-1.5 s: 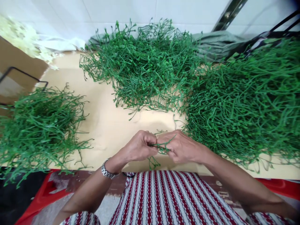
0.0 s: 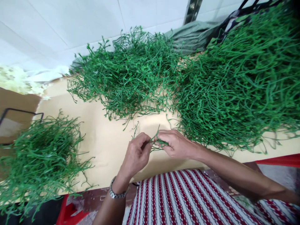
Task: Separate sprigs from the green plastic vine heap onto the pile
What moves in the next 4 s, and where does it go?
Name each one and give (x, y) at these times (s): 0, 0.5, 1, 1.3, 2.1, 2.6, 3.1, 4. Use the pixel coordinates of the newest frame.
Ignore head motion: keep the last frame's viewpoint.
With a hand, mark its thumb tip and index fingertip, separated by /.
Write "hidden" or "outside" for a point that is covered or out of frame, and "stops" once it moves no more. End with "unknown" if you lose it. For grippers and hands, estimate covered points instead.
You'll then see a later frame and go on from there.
branched green plastic sprig: (154, 142) (157, 149) (160, 150) (159, 151) (153, 149) (155, 149) (164, 170) (144, 137)
small bunch of green plastic bits: (163, 143) (166, 146) (167, 150) (169, 150) (167, 152) (169, 147) (176, 169) (162, 123)
left hand: (150, 143)/(151, 148) (154, 149)/(155, 156) (153, 153)/(153, 163) (154, 151)/(156, 158) (158, 148)/(154, 151) (157, 149)/(157, 154) (160, 169)/(153, 180) (144, 133)/(148, 133)
right hand: (163, 143)/(162, 147) (158, 148)/(167, 153) (171, 150)/(171, 151) (170, 150)/(169, 154) (161, 149)/(166, 156) (159, 148)/(162, 153) (176, 161)/(181, 166) (155, 126)/(155, 130)

